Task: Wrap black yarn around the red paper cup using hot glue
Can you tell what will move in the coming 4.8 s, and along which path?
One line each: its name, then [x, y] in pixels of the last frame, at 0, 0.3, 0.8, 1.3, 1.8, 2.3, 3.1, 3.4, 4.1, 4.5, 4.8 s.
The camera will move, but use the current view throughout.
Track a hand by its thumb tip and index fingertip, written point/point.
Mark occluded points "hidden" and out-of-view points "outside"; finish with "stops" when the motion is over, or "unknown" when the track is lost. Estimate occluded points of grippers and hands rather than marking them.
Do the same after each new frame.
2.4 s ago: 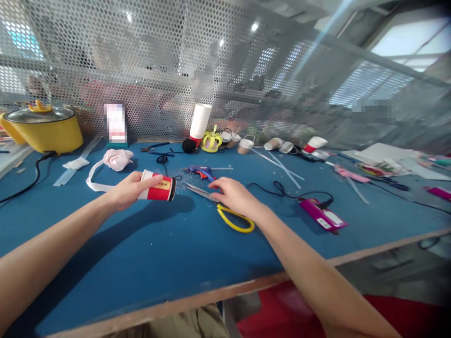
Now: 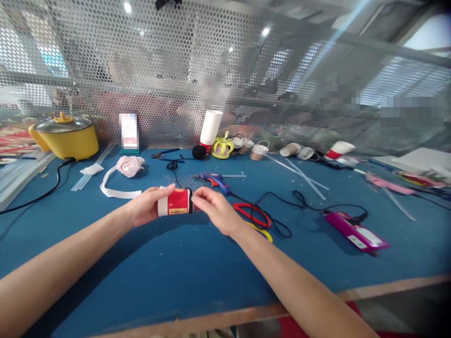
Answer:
red paper cup: [176, 202] [177, 204] [174, 205] [171, 205] stops
blue hot glue gun: [215, 180] [215, 180] [214, 179] [213, 179] [218, 188] [212, 200] [210, 206] [209, 208] stops
left hand: [180, 187]/[186, 198] [184, 196]/[183, 203] [184, 198]/[178, 206] unknown
right hand: [191, 198]/[194, 202] [196, 189]/[184, 192] [199, 177]/[191, 180] [217, 187]/[218, 184] [212, 199]/[211, 198] [207, 212]/[212, 219] [207, 217]/[215, 228] [207, 218]/[215, 230] [207, 218]/[210, 226] [206, 220]/[209, 227] [207, 220]/[211, 230]

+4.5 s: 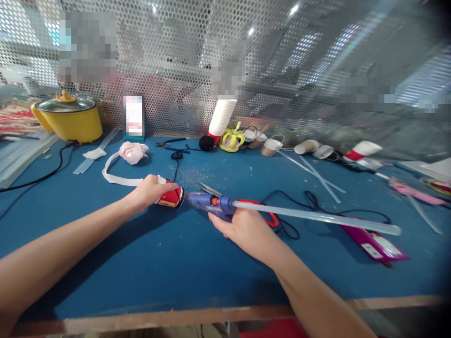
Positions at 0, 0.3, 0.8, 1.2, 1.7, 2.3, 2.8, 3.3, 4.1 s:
blue hot glue gun: [213, 204] [213, 205] [215, 202] [216, 197] stops
right hand: [210, 214]/[212, 222] [211, 215]/[214, 225] [212, 213]/[218, 224] [212, 208]/[216, 218] stops

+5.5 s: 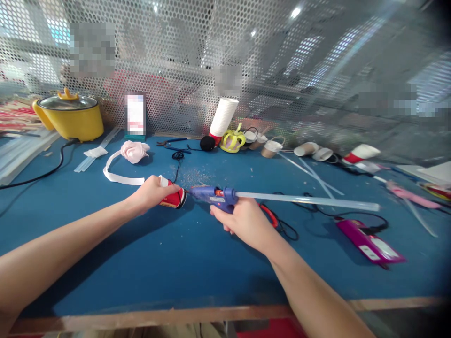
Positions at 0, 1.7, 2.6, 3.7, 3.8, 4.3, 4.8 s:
red paper cup: [173, 196] hidden [179, 187] [179, 199] stops
blue hot glue gun: [216, 196] [237, 170] [206, 174] stops
black yarn strand: [178, 156] [178, 156] [178, 156] [197, 171] stops
right hand: [213, 207]/[216, 215] [225, 180]/[228, 187] [206, 166]/[207, 176] [204, 159]/[206, 162] [202, 159]/[206, 162] [201, 160]/[205, 164] [200, 162]/[204, 166]

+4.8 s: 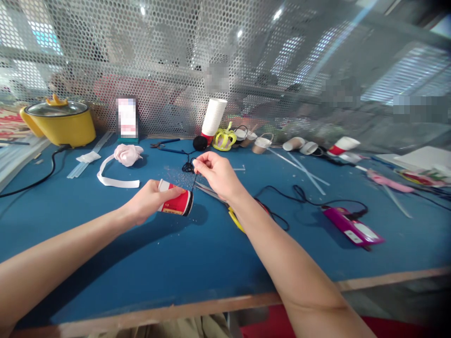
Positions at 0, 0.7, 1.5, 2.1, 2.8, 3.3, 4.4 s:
red paper cup: [176, 200] [179, 198] [178, 195] [178, 194] [171, 189] [167, 188] [171, 192]
left hand: [187, 193]/[181, 200] [188, 192]/[182, 202] [186, 195]/[172, 208] [185, 195]/[172, 208] [178, 173]/[177, 180] [174, 170]/[171, 179] [178, 174]/[180, 184]
right hand: [193, 161]/[196, 165] [189, 166]/[193, 170] [188, 170]/[191, 173] [188, 171]/[191, 174] [189, 169]/[191, 178] [185, 189]/[187, 192] [190, 192]/[194, 196]

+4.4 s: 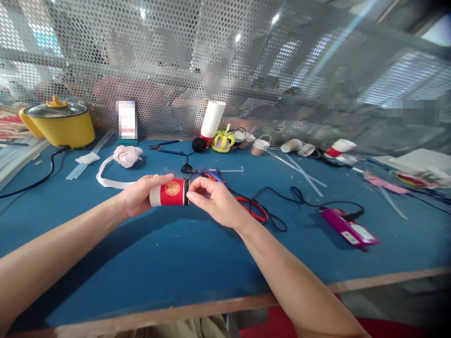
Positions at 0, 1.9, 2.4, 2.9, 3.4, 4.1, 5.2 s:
red paper cup: [170, 192] [154, 175] [167, 195] stops
blue hot glue gun: [213, 176] [232, 160] [217, 184] [212, 193] stops
left hand: [176, 175]/[179, 185] [161, 168]/[153, 165] [174, 185]/[167, 195] [175, 188]/[169, 197] stops
right hand: [188, 193]/[192, 197] [231, 171]/[230, 168] [210, 196]/[212, 202] [209, 204]/[213, 211] [210, 207]/[212, 213] stops

